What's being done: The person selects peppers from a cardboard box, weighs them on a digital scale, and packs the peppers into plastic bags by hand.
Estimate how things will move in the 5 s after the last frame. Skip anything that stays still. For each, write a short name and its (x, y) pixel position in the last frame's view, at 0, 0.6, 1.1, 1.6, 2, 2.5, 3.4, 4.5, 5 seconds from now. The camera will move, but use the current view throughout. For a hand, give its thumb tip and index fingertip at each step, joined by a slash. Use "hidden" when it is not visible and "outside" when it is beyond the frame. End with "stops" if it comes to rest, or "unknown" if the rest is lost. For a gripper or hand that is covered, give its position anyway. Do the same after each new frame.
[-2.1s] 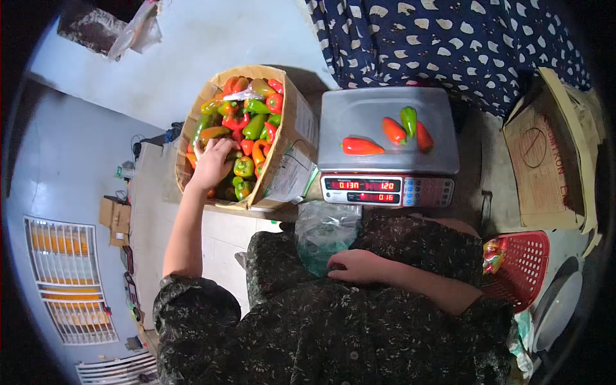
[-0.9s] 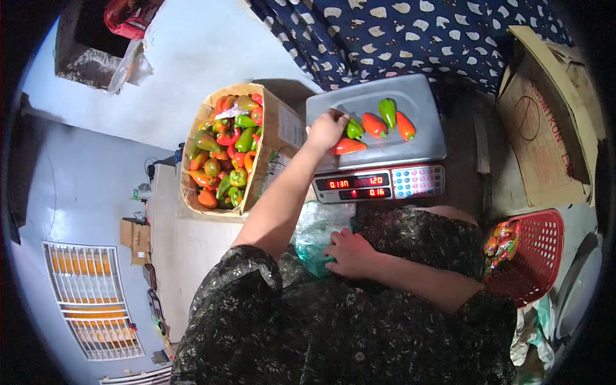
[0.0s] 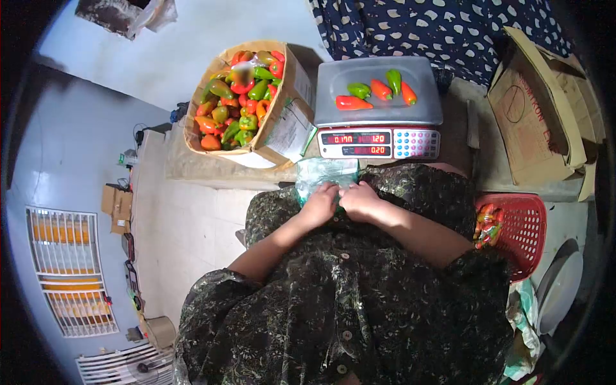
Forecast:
clear plastic bag: hidden hidden hidden (315, 162) (237, 157) (267, 199) (279, 149) (368, 183) (380, 196)
green-tinted pack of plastic bags: (325, 181) (330, 176) (328, 192) (323, 182) (324, 190) (325, 189) (350, 190) stops
left hand: (335, 200)/(338, 190) (321, 190)/(320, 177) (331, 189)/(332, 184) (311, 156)/(307, 155) (153, 143)/(172, 133) (182, 129)/(191, 121) (198, 160)/(198, 156) (353, 163)/(358, 159) (390, 165)/(379, 170)
right hand: (349, 209)/(348, 205) (333, 214)/(337, 206) (336, 200)/(335, 180) (335, 192)/(337, 187) (347, 195)/(348, 196) (339, 195)/(336, 186) (348, 144)/(344, 147) (358, 137)/(358, 143) (378, 131)/(366, 140)

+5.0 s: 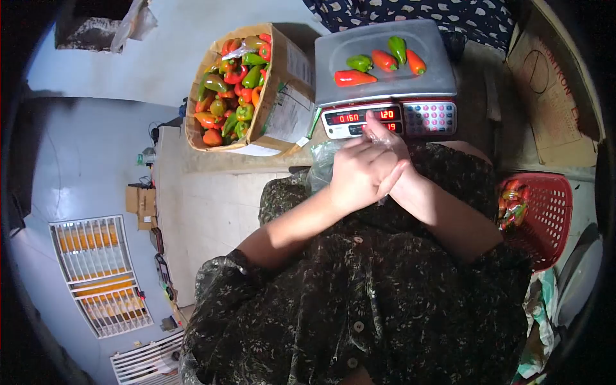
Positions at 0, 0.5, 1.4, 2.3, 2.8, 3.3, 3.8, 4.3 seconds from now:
clear plastic bag: (383, 188) (347, 173) (367, 173) (364, 176) (351, 169) (347, 169) (345, 155) (345, 146)
left hand: (392, 151)/(380, 158) (346, 100)/(338, 114) (349, 150)/(345, 156) (347, 144)/(344, 153) (330, 140)/(327, 146) (341, 154)/(326, 157) (333, 140)/(324, 142) (329, 146)/(330, 139)
right hand: (377, 111)/(364, 122) (356, 116)/(356, 137) (358, 109)/(366, 118) (348, 133)/(354, 137) (347, 132)/(364, 132) (340, 151)/(354, 155) (355, 127)/(365, 128) (358, 122)/(355, 119)

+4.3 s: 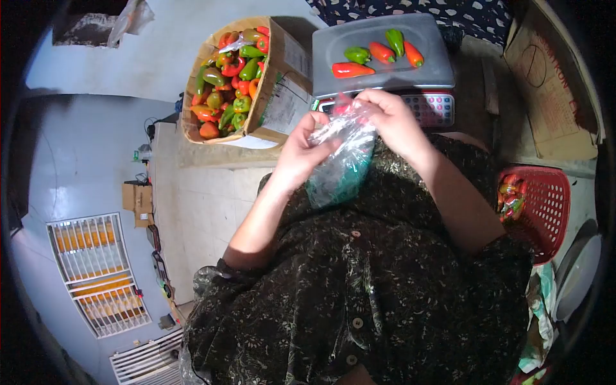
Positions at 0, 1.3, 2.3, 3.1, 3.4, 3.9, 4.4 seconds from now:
long red pepper: (351, 70) (351, 70) hidden (311, 107) (323, 99) (313, 104) (315, 73)
clear plastic bag: (345, 135) (355, 111) (322, 68) (313, 84) (305, 91) (308, 89) (323, 76)
left hand: (328, 135)/(329, 127) (335, 131)/(341, 129) (293, 92)/(289, 64) (317, 108)/(306, 90) (321, 122)/(310, 94) (319, 111)/(311, 87) (328, 112)/(326, 89)
right hand: (357, 110)/(354, 108) (370, 94)/(359, 96) (337, 85)/(336, 65) (327, 118)/(316, 104) (338, 109)/(325, 93) (328, 109)/(316, 93) (346, 83)/(352, 82)

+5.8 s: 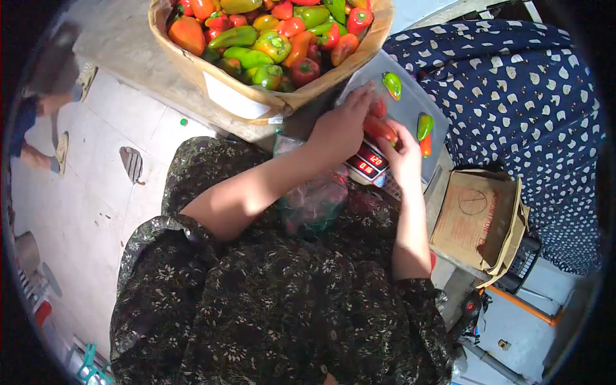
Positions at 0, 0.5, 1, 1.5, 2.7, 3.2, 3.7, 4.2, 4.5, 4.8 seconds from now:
long red pepper: (377, 106) (368, 90) hidden hidden hidden (383, 125) (395, 121) (393, 99) (382, 104) (384, 105)
plump red pepper: (379, 129) (355, 105) (362, 122) (375, 120) (392, 130) (408, 121) (416, 120) (410, 108) stops
clear plastic bag: (373, 106) (369, 97) (363, 94) (379, 111) (402, 115) (392, 117) (397, 125) (396, 121) (391, 121) (390, 120)
left hand: (362, 125)/(371, 98) (367, 142)/(383, 116) (359, 137)/(366, 112) (362, 122)/(366, 105) (387, 128)/(384, 118) (388, 165)/(392, 148) (380, 166)/(381, 148) (381, 176)/(380, 165) (378, 182)/(377, 171) (383, 170)/(386, 152)
right hand: (380, 141)/(382, 123) (370, 123)/(368, 114) (373, 118)/(372, 90) (376, 131)/(386, 118) (381, 139)/(392, 122) (374, 132)/(385, 124) (381, 141)/(396, 132) (382, 113)/(396, 107) (375, 125)/(385, 116) (385, 154)/(389, 139)

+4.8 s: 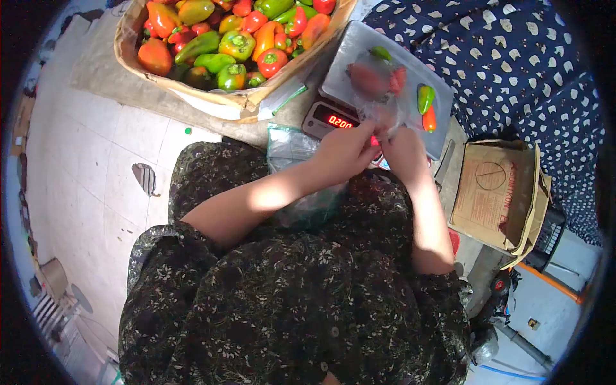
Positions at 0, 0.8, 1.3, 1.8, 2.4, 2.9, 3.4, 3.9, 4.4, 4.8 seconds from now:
long red pepper: (365, 79) (364, 66) (365, 70) (377, 66) (382, 71) (382, 71) (382, 71) (382, 71) (385, 83) (380, 73)
plump red pepper: (397, 80) (405, 84) (411, 87) (416, 89) (416, 89) (416, 89) (416, 89) (416, 89) (420, 98) (417, 92)
pointed green pepper: (425, 98) (425, 98) (425, 98) (425, 98) (425, 98) (427, 93) (397, 101) (400, 95) (384, 91) (417, 100)
clear plastic bag: (378, 94) (385, 108) (386, 109) (385, 98) (415, 111) (404, 104) (432, 111) (408, 98) (403, 114) (413, 116)
left hand: (376, 150)/(378, 130) (390, 176)/(393, 165) (387, 180)/(392, 157) (363, 99)/(380, 86) (402, 151)/(411, 141) (364, 140)/(388, 133) (415, 155)/(439, 136) (394, 148)/(418, 144) (395, 184)/(422, 177) (385, 158)/(403, 157)
right hand: (379, 133)/(382, 116) (364, 80)/(372, 62) (363, 87)/(370, 65) (368, 95)/(376, 77) (437, 121)/(447, 115) (425, 99)/(432, 86) (409, 113)/(407, 102) (409, 106)/(404, 102) (381, 101)/(384, 106) (411, 135)/(417, 116)

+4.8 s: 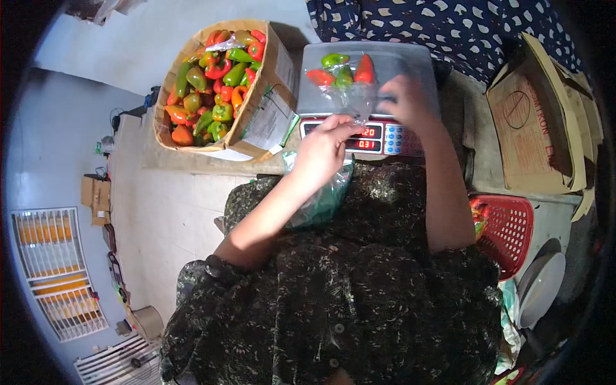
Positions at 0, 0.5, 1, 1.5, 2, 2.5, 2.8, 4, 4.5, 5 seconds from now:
long red pepper: (321, 77) (316, 76) (320, 86) (333, 84) (321, 84) (332, 75) hidden hidden hidden (324, 86)
plump red pepper: (364, 70) (362, 67) (364, 71) (367, 72) (362, 77) (341, 60) (345, 64) (340, 51) stops
pointed green pepper: (344, 78) (338, 73) (346, 75) (349, 76) (352, 78) (354, 80) (355, 80) (351, 73) (348, 66) (348, 66)
slim orange-red pepper: (390, 99) (361, 116) (350, 87) (362, 85) (347, 81) hidden hidden (332, 72) (335, 75) (338, 77)
clear plastic bag: (346, 93) (338, 80) (356, 98) (361, 99) (364, 111) (362, 89) (369, 88) (359, 88) (358, 85) (361, 81)
left hand: (343, 142)/(360, 132) (340, 116)/(350, 90) (371, 160)/(391, 136) (370, 160)/(391, 134) (382, 177)/(404, 157) (335, 83)/(335, 70) (344, 84)/(337, 80) (339, 82)/(335, 66) (344, 93)/(347, 76) (361, 128)/(364, 88)
right hand: (385, 111)/(382, 90) (375, 116)/(367, 103) (348, 90)/(356, 82) (355, 88)/(369, 83) (342, 94)/(356, 92) (346, 91)/(349, 66) (353, 83)/(355, 60) (345, 106)/(355, 87) (351, 102)/(358, 76) (397, 83)/(404, 73)

